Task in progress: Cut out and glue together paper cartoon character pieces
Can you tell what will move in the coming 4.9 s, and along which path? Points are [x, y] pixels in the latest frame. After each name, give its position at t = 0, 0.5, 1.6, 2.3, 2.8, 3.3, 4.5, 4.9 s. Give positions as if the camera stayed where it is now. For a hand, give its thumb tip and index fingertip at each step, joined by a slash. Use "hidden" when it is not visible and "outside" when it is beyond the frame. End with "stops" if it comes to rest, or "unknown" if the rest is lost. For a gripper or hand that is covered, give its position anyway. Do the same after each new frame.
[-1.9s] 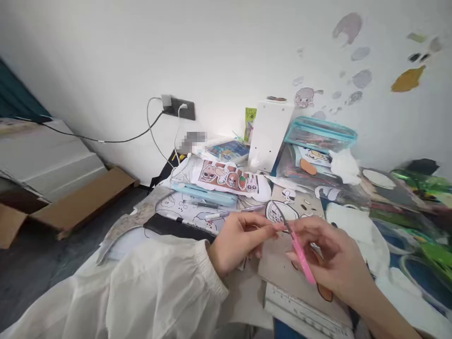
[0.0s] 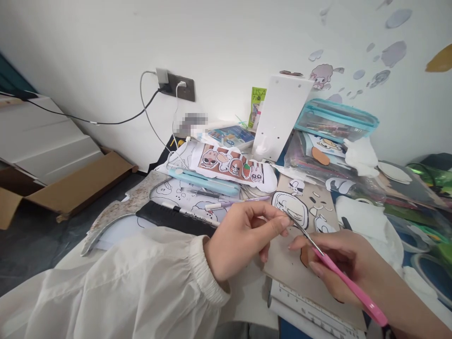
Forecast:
pink-handled scissors: [332, 266] [332, 265] [338, 270] [333, 268] [343, 261] [336, 262] [340, 272] [340, 273]
left hand: [293, 219]/[286, 231] [292, 221]/[286, 235] [296, 227]/[291, 239] [296, 226]/[289, 237] [294, 226]/[292, 233] [297, 227]/[297, 237] [294, 225]/[288, 236] [296, 223]/[289, 235]
right hand: [305, 271]/[289, 261] [308, 272]/[296, 268] [309, 272]/[298, 270] [314, 279]/[298, 270] [310, 257]/[299, 228] [304, 260]/[327, 274] [321, 285]/[310, 279] [323, 287]/[312, 281]

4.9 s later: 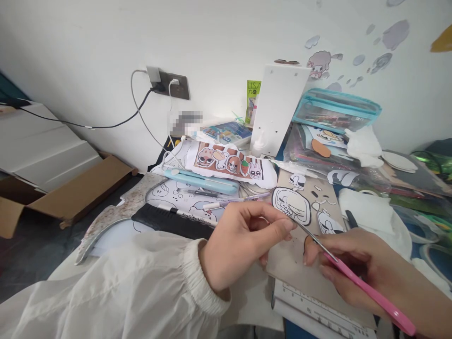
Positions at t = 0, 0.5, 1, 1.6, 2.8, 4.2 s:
pink-handled scissors: [346, 270] [344, 268] [347, 251] [342, 262] [340, 216] [328, 198]
tiny paper piece: [295, 223] [294, 224] [295, 226] [297, 224] [290, 225] [276, 213]
left hand: [298, 221]/[291, 233] [296, 224]/[289, 234] [298, 224]/[292, 233] [299, 227]/[300, 235] [289, 220]/[290, 232] [279, 212]/[277, 223]
right hand: [328, 285]/[317, 280] [333, 284]/[312, 278] [314, 255]/[306, 247] [309, 261]/[317, 264] [313, 218]/[313, 201] [321, 200]/[316, 193]

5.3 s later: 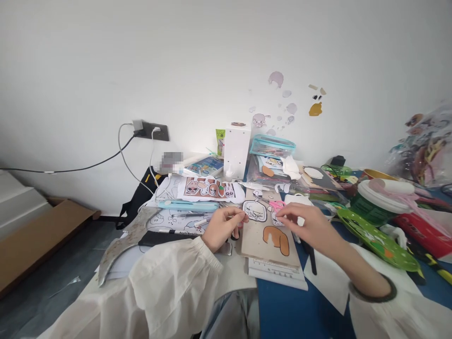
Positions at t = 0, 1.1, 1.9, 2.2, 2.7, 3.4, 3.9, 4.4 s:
tiny paper piece: [246, 215] hidden hidden hidden hidden hidden hidden [256, 226]
left hand: [247, 213]/[247, 222] [269, 289]/[271, 239] [229, 213]/[223, 216] [264, 237]/[263, 228] [230, 220]/[225, 221] [266, 261]/[268, 242] [234, 237]/[238, 238] [234, 238]/[237, 239]
right hand: [280, 218]/[275, 221] [284, 238]/[278, 239] [288, 241]/[282, 242] [289, 242]/[282, 243] [287, 240]/[282, 240] [278, 231]/[278, 222] [252, 223]/[254, 224] [268, 218]/[262, 219]

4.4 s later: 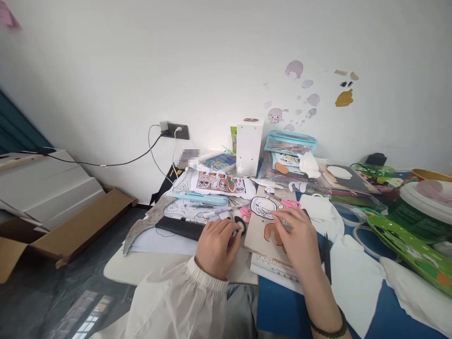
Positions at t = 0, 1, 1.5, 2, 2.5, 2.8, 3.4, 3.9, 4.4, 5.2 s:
white paper face cutout: [263, 207] [263, 207] [263, 207] [263, 207] [265, 206] [282, 198] [294, 226] [280, 241] [252, 235] [270, 236]
left hand: [237, 230]/[241, 231] [240, 236]/[246, 237] [240, 238]/[246, 239] [236, 239]/[243, 240] [235, 239]/[242, 239] [234, 240]/[242, 239] [234, 241]/[241, 241] [236, 241]/[242, 240] [237, 239]/[242, 237] [240, 235]/[243, 239]
right hand: [275, 215]/[269, 215] [293, 255]/[292, 242] [293, 254]/[291, 239] [268, 205]/[270, 195] [264, 208]/[264, 197] [279, 200]/[280, 190] [294, 235]/[292, 216] [281, 251]/[278, 231] [254, 244]/[250, 229] [270, 245]/[271, 230]

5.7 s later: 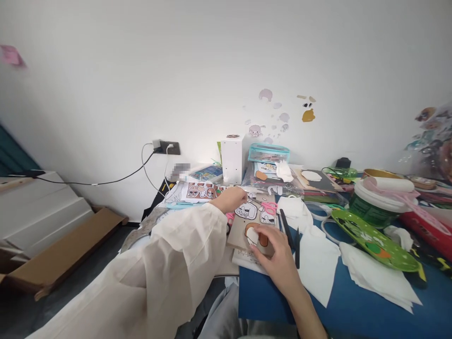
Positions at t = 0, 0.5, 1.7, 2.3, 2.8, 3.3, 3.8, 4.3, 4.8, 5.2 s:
white paper face cutout: [252, 236] [254, 236] [255, 237] [257, 234] [261, 235] [260, 236] [248, 237] [245, 242] [244, 245] [243, 246]
rounded orange-brown paper cutout: [261, 175] [261, 175] [261, 175] [255, 172] [247, 169] [236, 240] stops
left hand: [250, 202]/[249, 196] [251, 196]/[251, 191] [254, 191]/[254, 186] unknown
right hand: [254, 244]/[255, 232] [256, 245]/[256, 231] [257, 244]/[258, 232] [260, 244]/[261, 230] [263, 243]/[263, 230] [262, 246]/[263, 232] [253, 248]/[252, 230] [249, 251]/[245, 241] [249, 256]/[243, 246] [248, 258]/[242, 244]

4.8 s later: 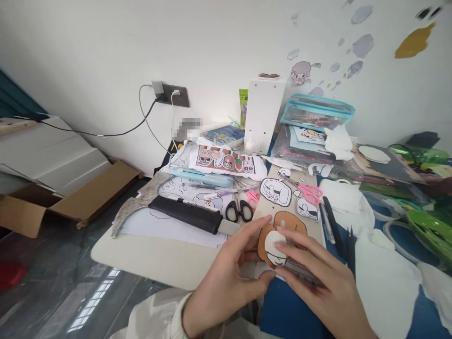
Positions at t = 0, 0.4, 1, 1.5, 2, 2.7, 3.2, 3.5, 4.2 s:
left hand: [277, 274]/[273, 219] [264, 248]/[270, 219] [261, 243]/[268, 220] [269, 245]/[270, 222] [269, 243]/[268, 222] [263, 233]/[269, 221] [266, 237]/[269, 218] stops
right hand: [283, 266]/[276, 251] [280, 266]/[274, 248] [278, 262]/[273, 245] [277, 262]/[273, 245] [284, 264]/[282, 243] [285, 262]/[287, 244] [285, 259]/[285, 239] [286, 260]/[285, 240] [286, 260]/[282, 238]

